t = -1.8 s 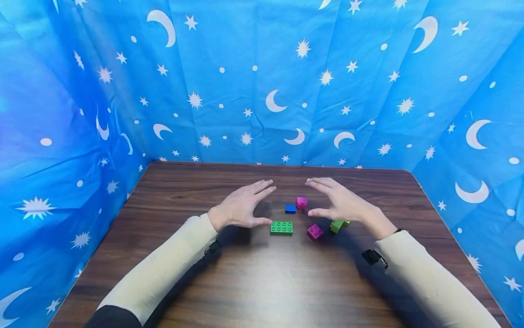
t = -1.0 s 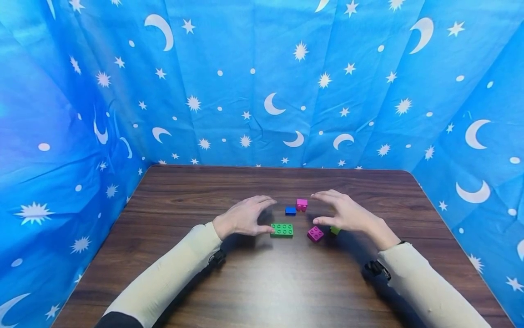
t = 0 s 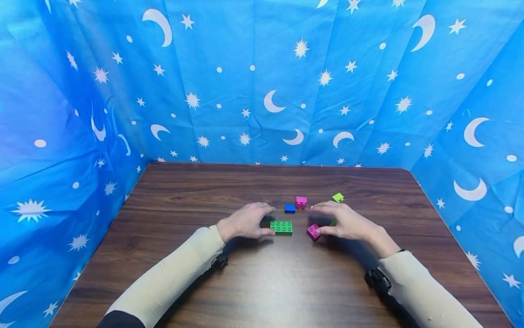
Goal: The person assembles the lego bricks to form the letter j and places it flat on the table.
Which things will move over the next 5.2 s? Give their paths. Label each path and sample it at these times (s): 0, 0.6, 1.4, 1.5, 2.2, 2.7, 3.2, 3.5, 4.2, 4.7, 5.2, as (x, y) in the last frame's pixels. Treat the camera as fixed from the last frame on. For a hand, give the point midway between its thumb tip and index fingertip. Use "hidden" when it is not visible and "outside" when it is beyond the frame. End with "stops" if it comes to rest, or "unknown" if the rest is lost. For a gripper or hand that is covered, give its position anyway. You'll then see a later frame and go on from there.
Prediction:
magenta square lego brick: (314, 231) (314, 231) (314, 231) (314, 231) (314, 232) (314, 232) (312, 229) (311, 228) (303, 223) (297, 222) (294, 222)
right hand: (317, 220) (315, 226) (315, 232) (315, 232) (315, 232) (314, 232) (314, 229) (312, 228) (304, 223) (297, 223) (295, 225)

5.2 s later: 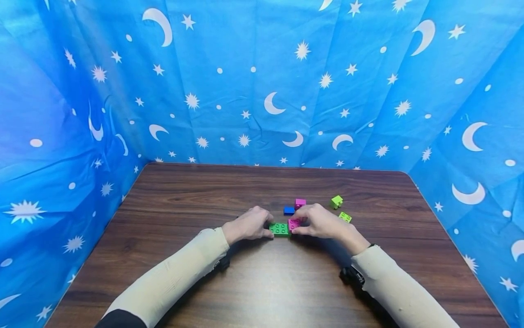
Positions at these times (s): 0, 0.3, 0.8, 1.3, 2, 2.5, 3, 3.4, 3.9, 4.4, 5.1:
left hand: (278, 232) (278, 232) (278, 232) (278, 232) (278, 231) (277, 227) (271, 221) (263, 215) (255, 219) (251, 221) (250, 222)

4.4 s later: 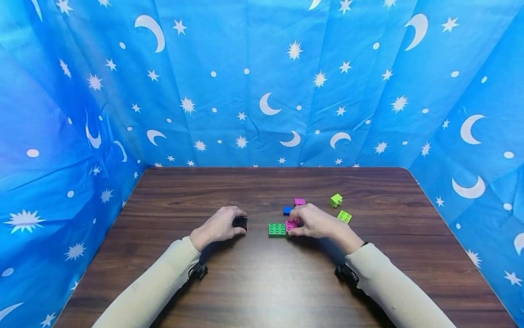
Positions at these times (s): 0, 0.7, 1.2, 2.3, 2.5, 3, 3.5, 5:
black square lego brick: (241, 222) (240, 222) (241, 223) (246, 221) (248, 221) (253, 222) (258, 223) (266, 225)
left hand: (250, 223) (250, 223) (250, 223) (256, 221) (257, 221) (262, 222) (267, 223) (276, 226)

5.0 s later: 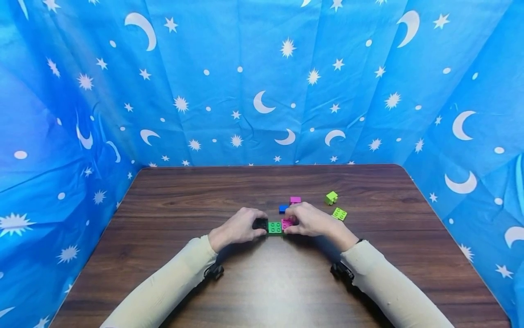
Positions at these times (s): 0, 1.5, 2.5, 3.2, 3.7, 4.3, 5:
right hand: (291, 227) (291, 227) (287, 226) (295, 216) (319, 208) (326, 212) (332, 215)

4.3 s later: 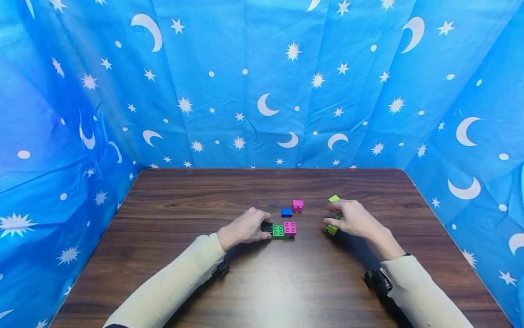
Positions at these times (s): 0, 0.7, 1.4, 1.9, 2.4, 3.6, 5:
lime green square lego brick: (332, 229) (332, 229) (333, 227) (333, 226) (332, 225) (330, 226) (312, 223)
right hand: (329, 215) (335, 218) (335, 220) (334, 223) (332, 225) (332, 224) (318, 222)

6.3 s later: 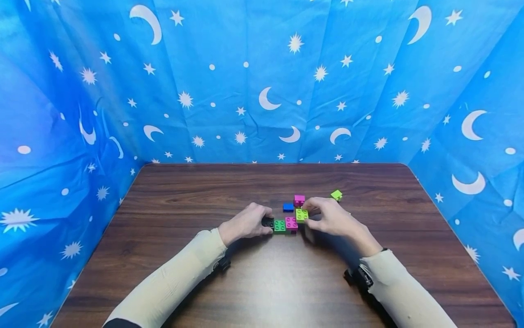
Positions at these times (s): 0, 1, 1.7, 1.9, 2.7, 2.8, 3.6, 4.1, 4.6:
lime green square lego brick: (302, 215) (296, 217) (293, 218) stops
right hand: (307, 216) (301, 218) (298, 218) (298, 218) (298, 220) stops

